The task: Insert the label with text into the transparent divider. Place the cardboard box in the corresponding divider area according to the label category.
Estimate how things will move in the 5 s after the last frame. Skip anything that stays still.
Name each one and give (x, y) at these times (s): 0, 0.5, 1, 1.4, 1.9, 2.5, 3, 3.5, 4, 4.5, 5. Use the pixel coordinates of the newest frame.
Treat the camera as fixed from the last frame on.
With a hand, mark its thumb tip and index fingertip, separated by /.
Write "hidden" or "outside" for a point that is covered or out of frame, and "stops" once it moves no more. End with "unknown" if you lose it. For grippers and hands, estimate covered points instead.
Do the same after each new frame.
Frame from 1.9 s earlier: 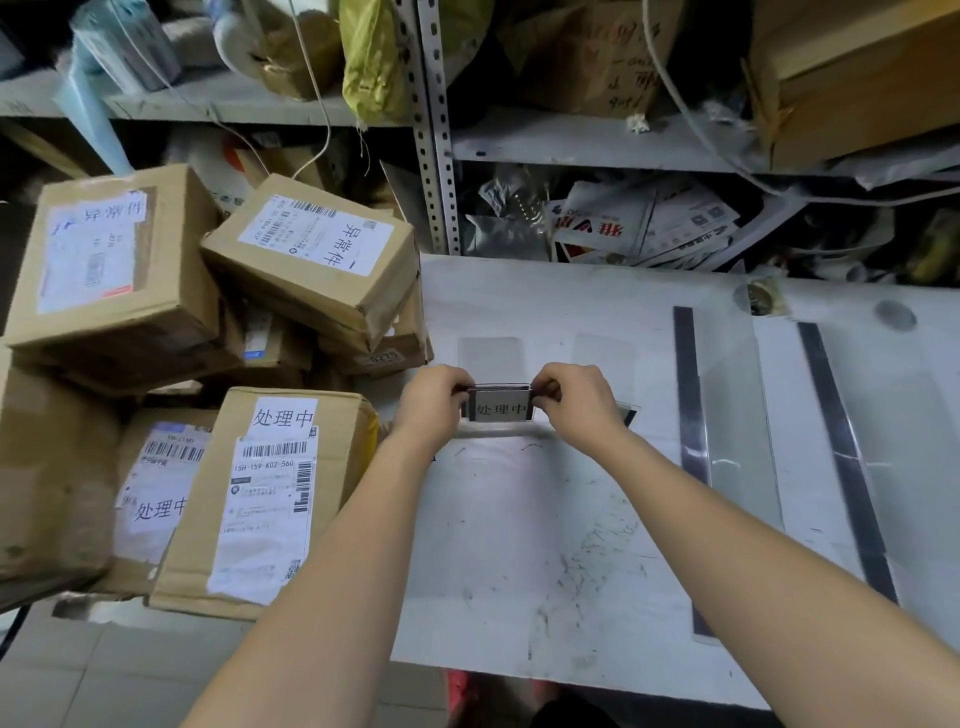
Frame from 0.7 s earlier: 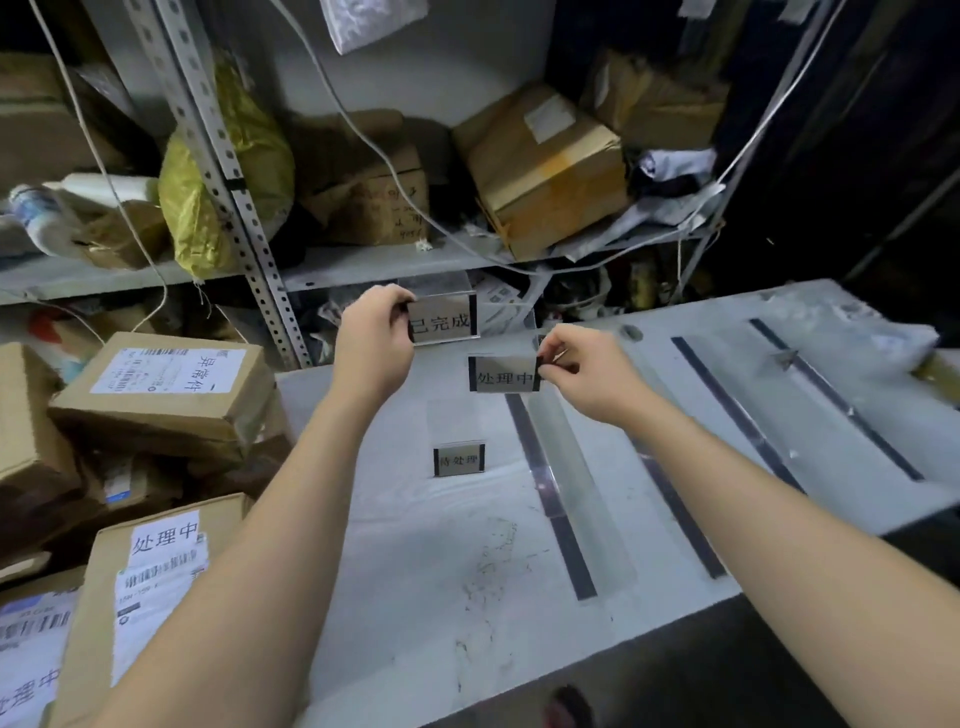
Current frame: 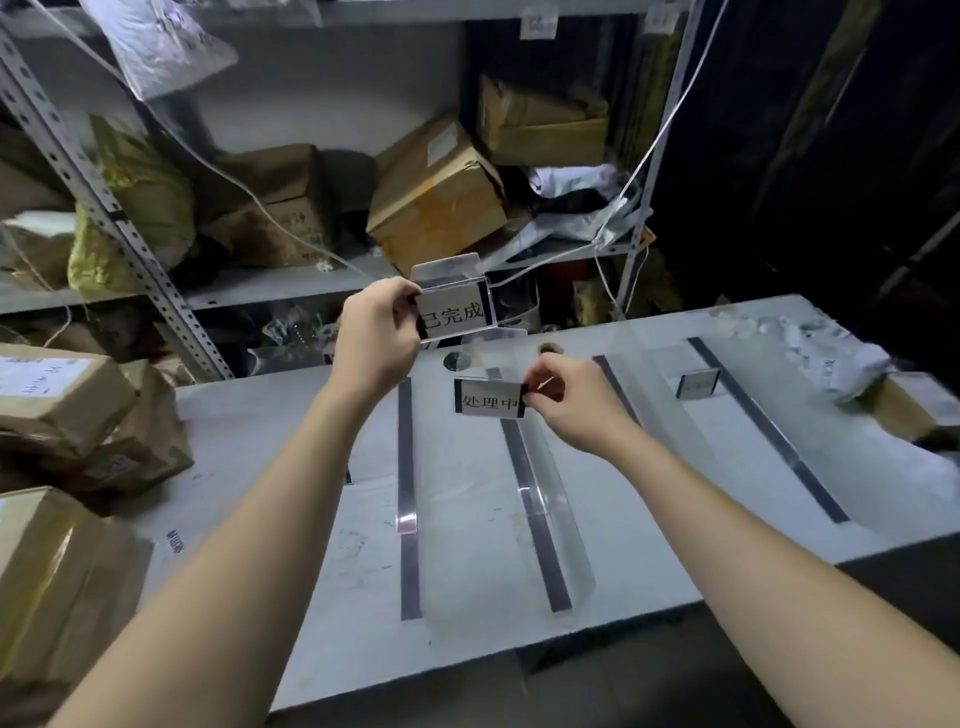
clear label holder reading 处理中: (489, 398) (461, 411) (447, 418) (449, 428) stops
clear label holder reading 已完成: (454, 309) (458, 302) (454, 316) (459, 330) (486, 326) (589, 341) (591, 396) stops
left hand: (403, 308)/(418, 297) (417, 301)/(428, 295) (418, 311)/(429, 305) (424, 328)/(436, 321) (451, 322)/(463, 315) (559, 333)/(568, 334) (566, 389)/(575, 393) (556, 384)/(551, 362) (373, 446)/(347, 408) (3, 634)/outside outside
right hand: (530, 397)/(526, 390) (495, 405)/(489, 402) (477, 415)/(470, 410) (481, 425)/(472, 421) (480, 411)/(479, 393) (654, 367)/(657, 345) (674, 374)/(675, 354) (652, 381)/(647, 352) (499, 414)/(482, 375) (192, 537)/(194, 474) outside

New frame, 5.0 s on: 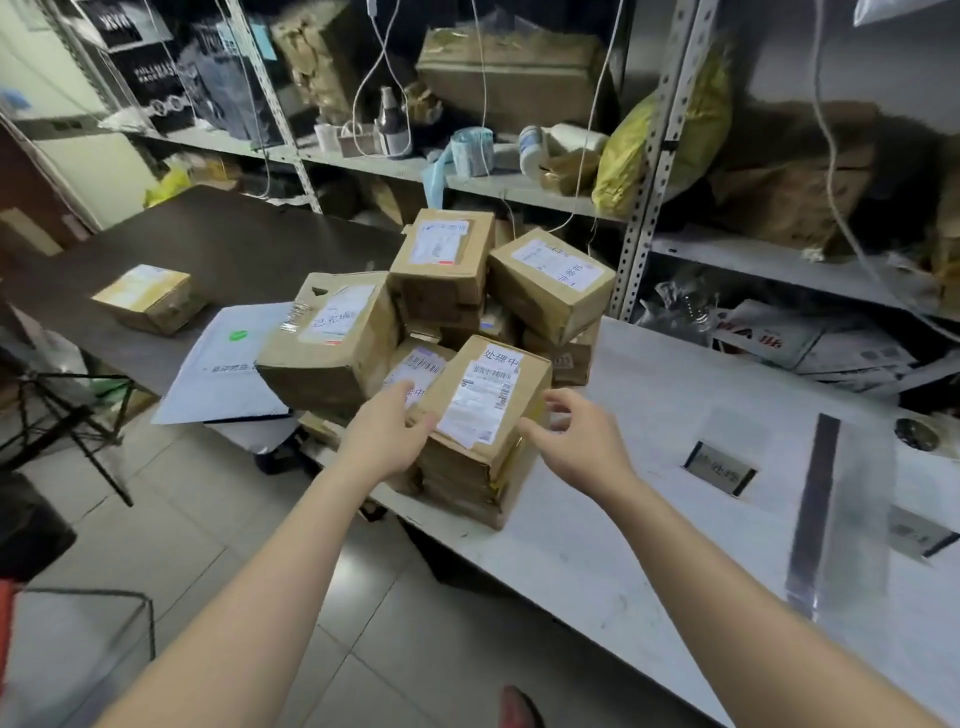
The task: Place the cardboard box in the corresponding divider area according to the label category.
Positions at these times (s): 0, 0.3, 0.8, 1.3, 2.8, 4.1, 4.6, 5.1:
yellow-taped cardboard box with long 处理中 label: (483, 405) (484, 399) (534, 402) (794, 545) (952, 650) (919, 664) stops
left hand: (436, 407)/(411, 377) (460, 410)/(441, 391) (511, 410)/(493, 384) (788, 574)/(740, 517) outside (451, 481)/(433, 423) (266, 357)/(249, 324) (297, 340)/(293, 330)
right hand: (518, 418)/(538, 391) (480, 429)/(503, 400) (529, 436)/(560, 400) (833, 620)/(883, 572) outside (596, 493)/(604, 423) (370, 359)/(389, 313) (336, 330)/(377, 306)

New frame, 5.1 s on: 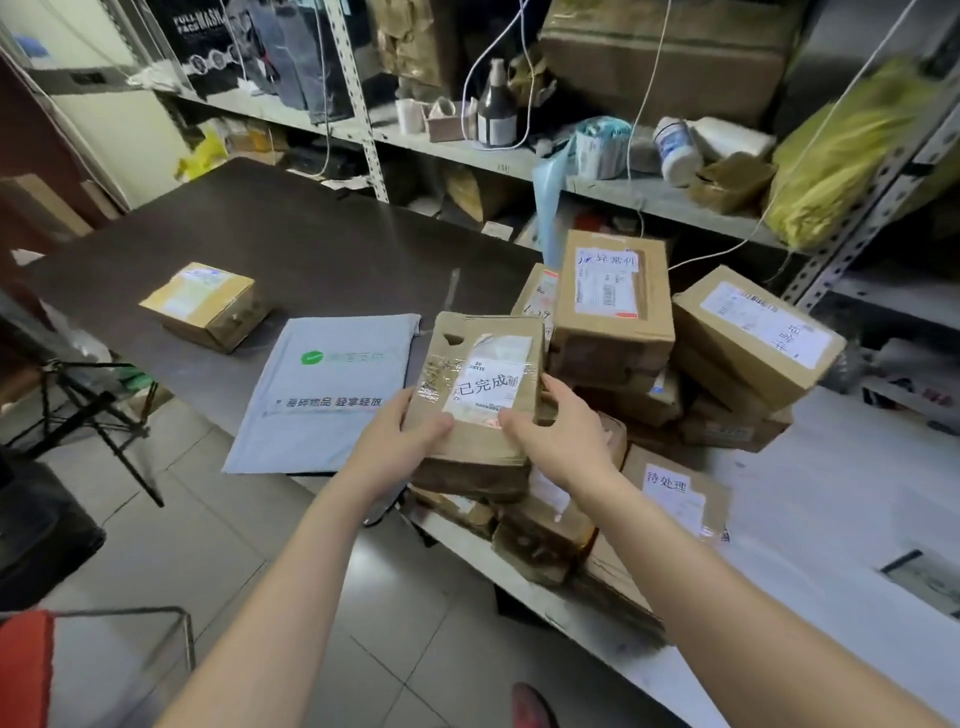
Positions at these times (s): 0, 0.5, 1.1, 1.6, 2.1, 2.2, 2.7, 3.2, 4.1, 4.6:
torn cardboard box labeled 已完成: (477, 398) (476, 427) outside hidden outside outside outside outside stops
left hand: (448, 416)/(435, 395) (442, 435)/(441, 418) outside unknown
right hand: (505, 409)/(542, 370) (502, 451)/(537, 403) outside unknown

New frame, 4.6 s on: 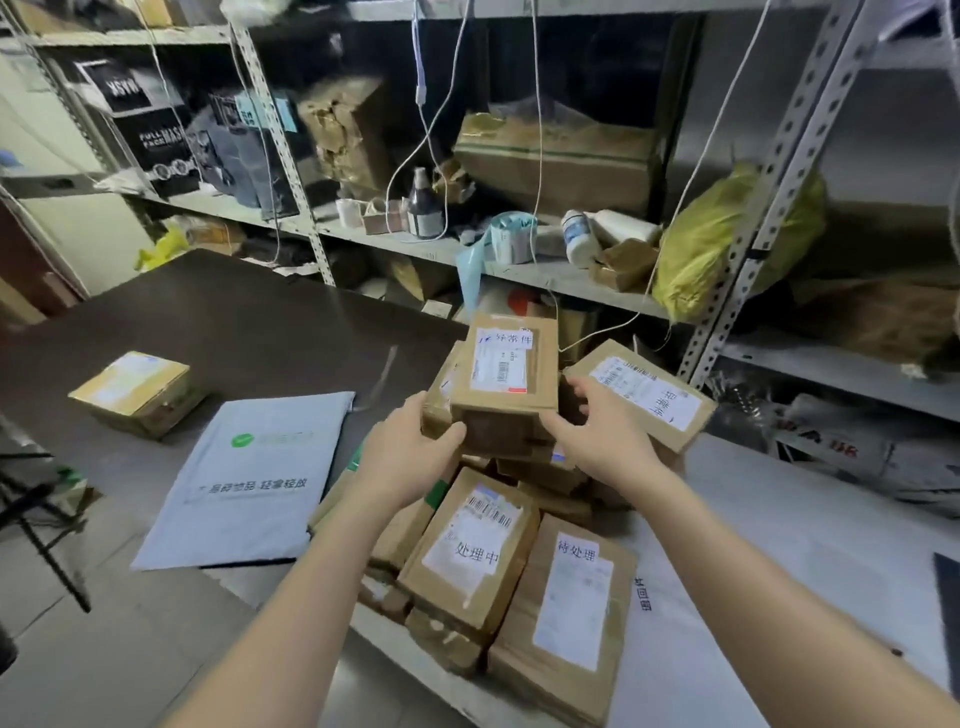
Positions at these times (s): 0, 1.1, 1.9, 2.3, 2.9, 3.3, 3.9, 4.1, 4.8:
cardboard box labeled 异常件 with blue and red marks: (506, 378) (655, 423) hidden hidden outside outside outside stops
left hand: (460, 422)/(434, 391) (638, 420)/(623, 366) unknown
right hand: (543, 407)/(565, 374) (674, 454)/(710, 432) unknown

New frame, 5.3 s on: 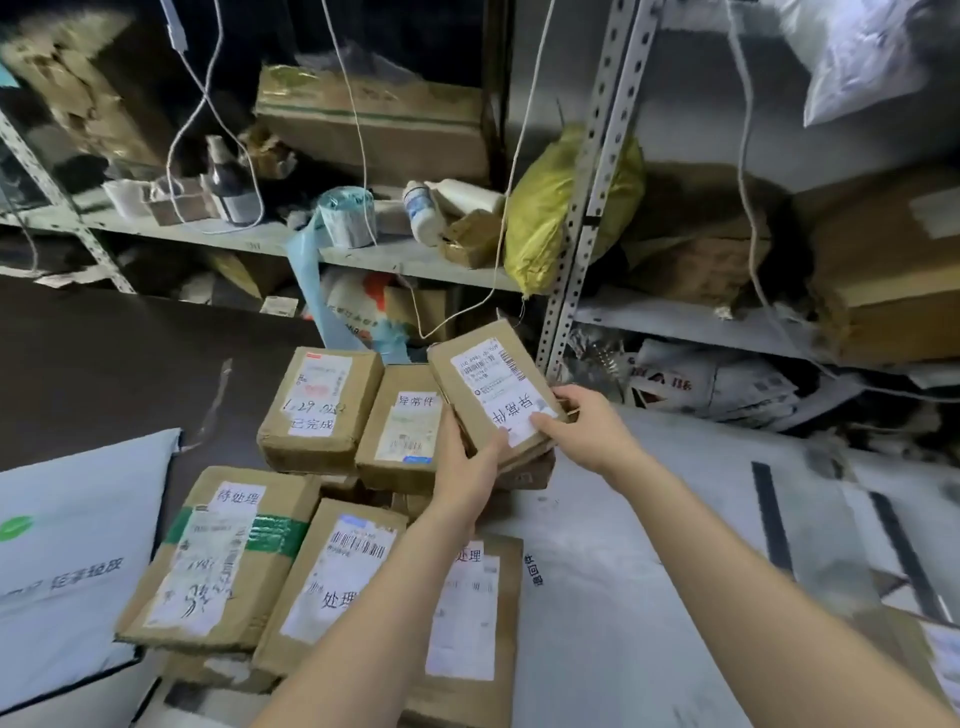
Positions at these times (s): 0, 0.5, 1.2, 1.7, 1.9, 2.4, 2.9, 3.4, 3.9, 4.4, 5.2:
flat cardboard box labeled 异常件: (497, 393) (740, 477) outside outside outside outside stops
orange-taped cardboard box with blue-topped 处理中 label: (333, 585) (333, 585) (333, 585) (333, 585) (333, 585) (333, 585) (333, 585) (333, 585) (333, 585) (350, 580) (512, 616)
left hand: (508, 429)/(471, 390) (727, 530)/(709, 448) outside outside outside outside outside outside outside (331, 619)/(281, 562) (487, 683)/(458, 579)
right hand: (535, 413)/(539, 401) (778, 552)/(785, 530) unknown

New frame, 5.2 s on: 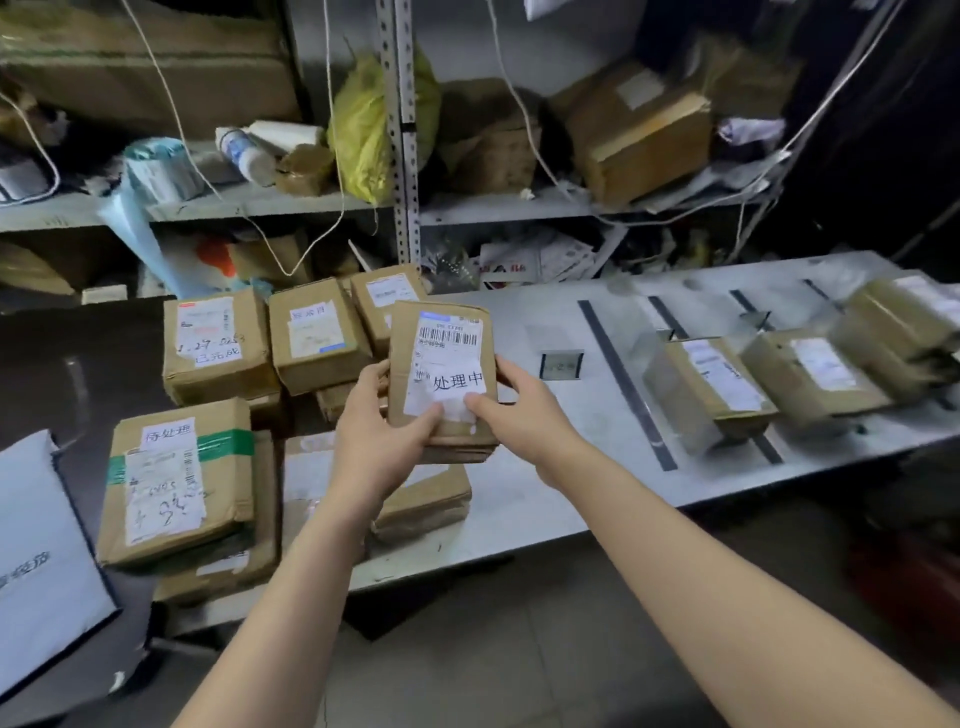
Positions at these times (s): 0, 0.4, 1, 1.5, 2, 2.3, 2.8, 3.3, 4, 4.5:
orange-taped cardboard box with blue-topped 处理中 label: (442, 378) (652, 365) (766, 320) (728, 346) stops
green-taped cardboard box labeled 待处理: (180, 480) (180, 480) (180, 480) (180, 480) (180, 480) (180, 480) (180, 480) (180, 467) (261, 405) (569, 383)
left hand: (439, 401)/(398, 359) (671, 390)/(635, 349) (804, 323)/(754, 298) (765, 352)/(727, 334) (674, 345)/(635, 313) (545, 392)/(504, 370) (248, 496)/(190, 464) (163, 496)/(124, 491) (239, 422)/(218, 395) (564, 403)/(535, 381)
right hand: (473, 392)/(472, 354) (703, 384)/(691, 345) (814, 320)/(805, 299) (770, 346)/(760, 324) (699, 315)/(681, 285) (593, 344)/(569, 310) (339, 419)/(319, 379) (199, 471)/(221, 455) (278, 401)/(304, 378) (585, 381)/(589, 358)

